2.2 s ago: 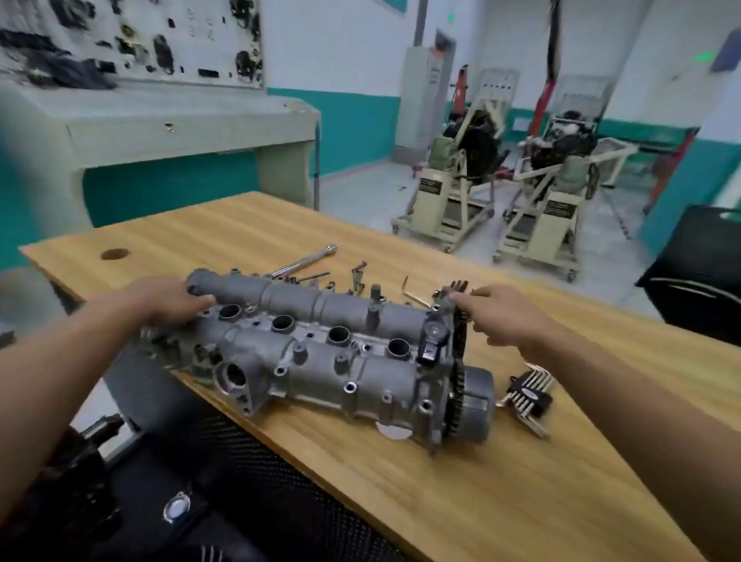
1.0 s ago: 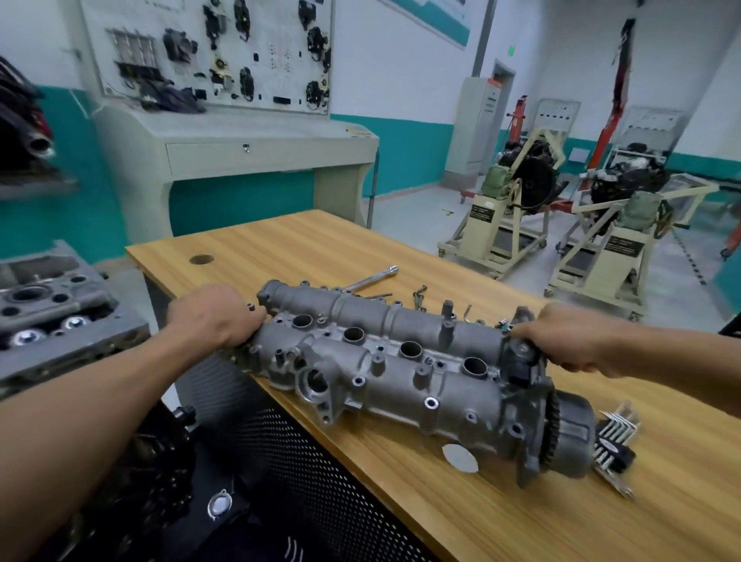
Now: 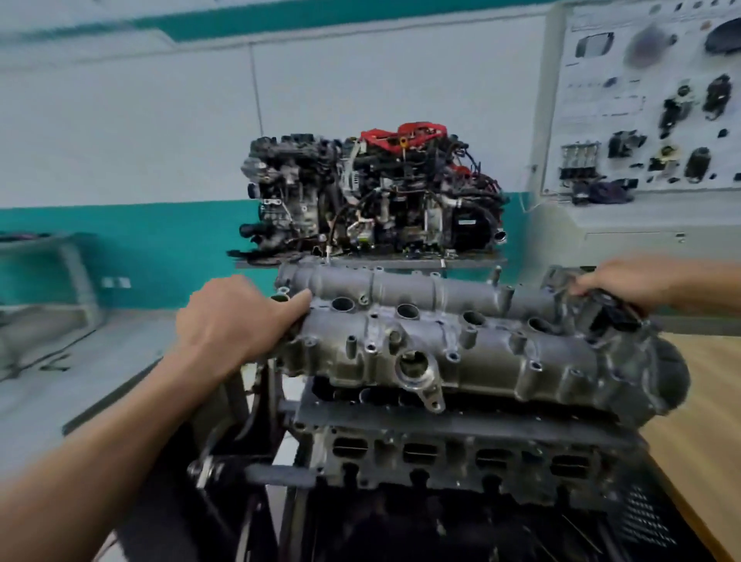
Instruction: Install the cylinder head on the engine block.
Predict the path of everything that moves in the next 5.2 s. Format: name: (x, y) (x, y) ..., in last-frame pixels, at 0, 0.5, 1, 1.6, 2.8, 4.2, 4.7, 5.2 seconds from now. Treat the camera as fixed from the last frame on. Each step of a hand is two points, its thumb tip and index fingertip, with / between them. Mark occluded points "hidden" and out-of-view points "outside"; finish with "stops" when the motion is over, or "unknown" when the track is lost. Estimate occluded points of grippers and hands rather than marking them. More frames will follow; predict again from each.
gray aluminum cylinder head cover: (457, 342) (477, 369) (489, 367) (490, 368) (480, 373) (444, 364) stops
left hand: (311, 290)/(249, 316) (326, 323)/(271, 363) (329, 318)/(279, 355) (328, 320)/(285, 362) (321, 322)/(281, 368) unknown
right hand: (564, 290)/(590, 313) (565, 300)/(591, 325) (585, 313)/(621, 330) (591, 312)/(619, 331) (576, 309)/(571, 335) (580, 312)/(604, 328) (581, 310)/(604, 329) (617, 291)/(660, 334)

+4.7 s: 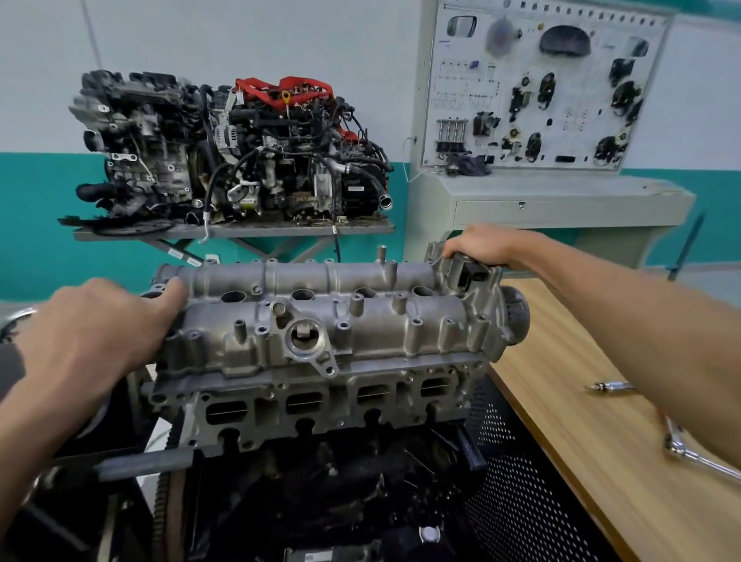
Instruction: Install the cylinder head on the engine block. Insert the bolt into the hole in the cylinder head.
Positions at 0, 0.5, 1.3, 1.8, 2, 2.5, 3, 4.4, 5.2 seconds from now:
bunch of steel bolts: hidden hidden (735, 427) (733, 437) outside (715, 423) (686, 412) outside outside
left hand: (185, 278)/(119, 344) (211, 294)/(136, 332) (695, 422)/(711, 416) outside/(723, 408) outside/(733, 429) (734, 428)/(735, 420) outside outside outside
right hand: (441, 254)/(457, 269) (466, 235)/(495, 268) outside outside outside outside outside outside outside

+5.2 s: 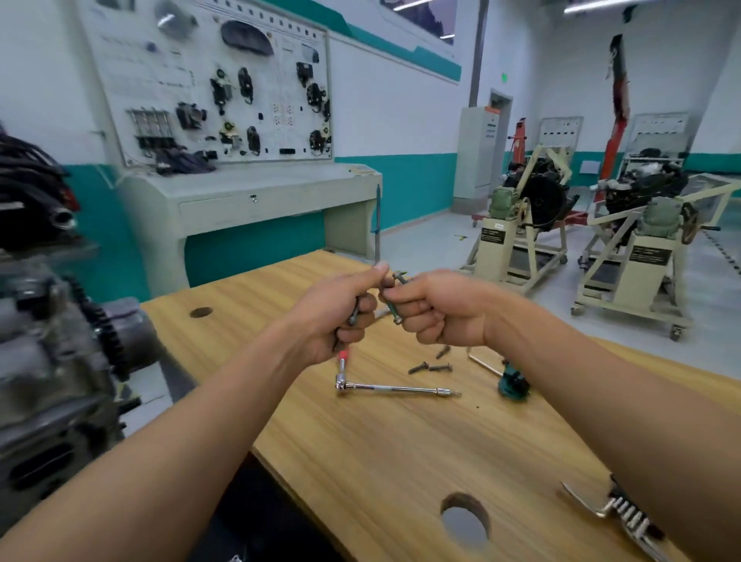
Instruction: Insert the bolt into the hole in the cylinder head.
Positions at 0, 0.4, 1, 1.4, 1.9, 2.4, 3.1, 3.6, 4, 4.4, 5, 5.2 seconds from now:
bunch of steel bolts: (352, 315) outside outside outside outside outside hidden hidden hidden hidden hidden hidden
bunch of steel bolts: (394, 301) (32, 208) outside outside outside outside hidden hidden hidden hidden hidden hidden
left hand: (387, 271)/(393, 288) outside outside outside outside outside unknown
right hand: (383, 297)/(390, 298) outside outside outside outside outside outside outside outside outside outside outside

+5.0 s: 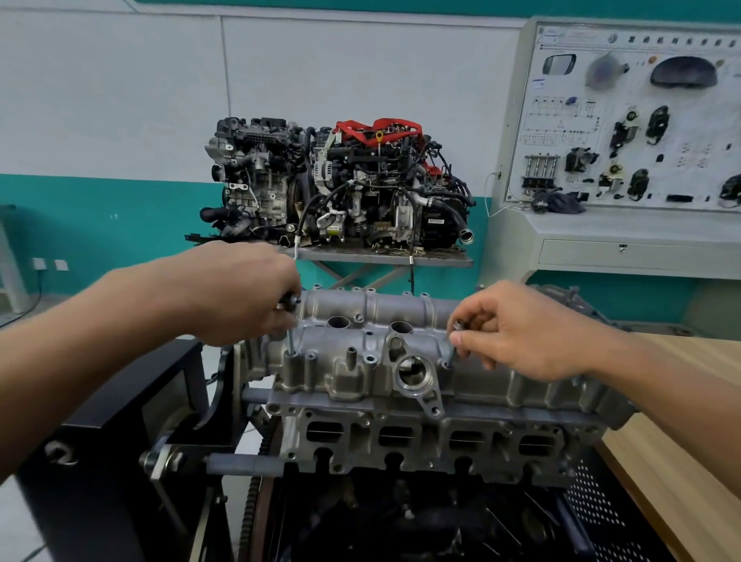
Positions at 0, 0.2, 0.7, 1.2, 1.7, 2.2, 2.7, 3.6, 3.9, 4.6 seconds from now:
gray aluminum cylinder head cover: (428, 348) (428, 348) (447, 356) (444, 349) (444, 341) (444, 355) (432, 354) stops
bunch of steel bolts: (288, 301) (290, 331) (227, 310) (251, 334) (253, 306) (253, 331) (223, 290) (518, 334) (516, 327) (503, 299)
long steel bolt: (289, 338) (290, 357) (292, 341) stops
left hand: (302, 318)/(272, 311) (303, 363)/(294, 339) (285, 326)/(268, 331) (295, 323)/(253, 353) (298, 294)/(259, 331) (292, 316)/(246, 351) (283, 288)/(278, 277) (546, 369)/(531, 352) (557, 364)/(527, 350) (517, 338)/(551, 316)
right hand: (445, 335)/(457, 354) (442, 380)/(442, 360) (366, 353)/(417, 351) (372, 319)/(413, 342) (387, 302)/(417, 328) (374, 319)/(405, 342) (509, 291)/(510, 299) (560, 322)/(589, 330) (559, 318)/(592, 320) (557, 330)/(585, 314)

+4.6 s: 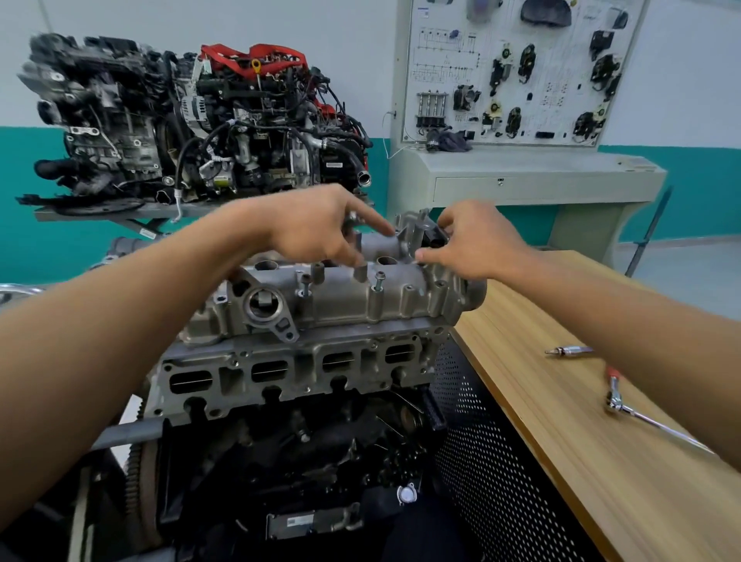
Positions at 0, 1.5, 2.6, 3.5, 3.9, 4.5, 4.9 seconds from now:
bunch of steel bolts: (351, 225) (111, 235) (167, 178) (152, 200) (168, 178) (174, 194) hidden
long steel bolt: hidden hidden (235, 149) (237, 220) (239, 226) stops
long steel bolt: hidden hidden hidden hidden (173, 153) (268, 144) (292, 212)
left hand: (365, 260)/(395, 236) (133, 279)/(158, 268) (195, 136)/(192, 154) (163, 168)/(170, 182) (176, 124)/(189, 169) (190, 150)/(190, 197) (176, 174)/(167, 184)
right hand: (409, 251)/(435, 234) (340, 258)/(401, 269) (245, 118)/(249, 145) (230, 195)/(241, 213) (174, 149)/(198, 184) (272, 126)/(273, 142) (294, 192)/(298, 204)

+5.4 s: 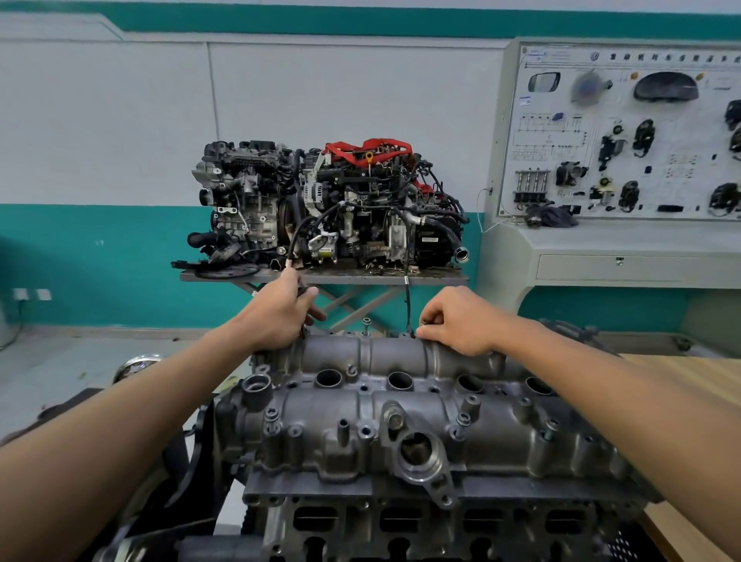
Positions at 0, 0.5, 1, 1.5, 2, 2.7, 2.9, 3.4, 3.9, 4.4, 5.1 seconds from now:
long steel bolt: hidden hidden hidden (312, 256) (370, 404) (364, 419) (365, 422) (365, 422) (365, 422) hidden hidden
left hand: (318, 287)/(308, 297) (322, 288)/(310, 297) (326, 275)/(299, 270) (304, 224)/(327, 231) (332, 319)/(328, 353) (305, 399)/(283, 392) (277, 391)/(277, 378) (245, 408)/(270, 370) (373, 362)/(374, 357) (446, 404)/(451, 410) (402, 337)/(407, 354)
right hand: (416, 329)/(428, 341) (414, 329)/(429, 341) (412, 293)/(411, 268) (328, 284)/(329, 272) (352, 369)/(378, 375) (318, 372)/(384, 393) (336, 381)/(393, 422) (347, 340)/(410, 386) (497, 386)/(454, 413) (507, 391)/(446, 407) (453, 428)/(445, 418)

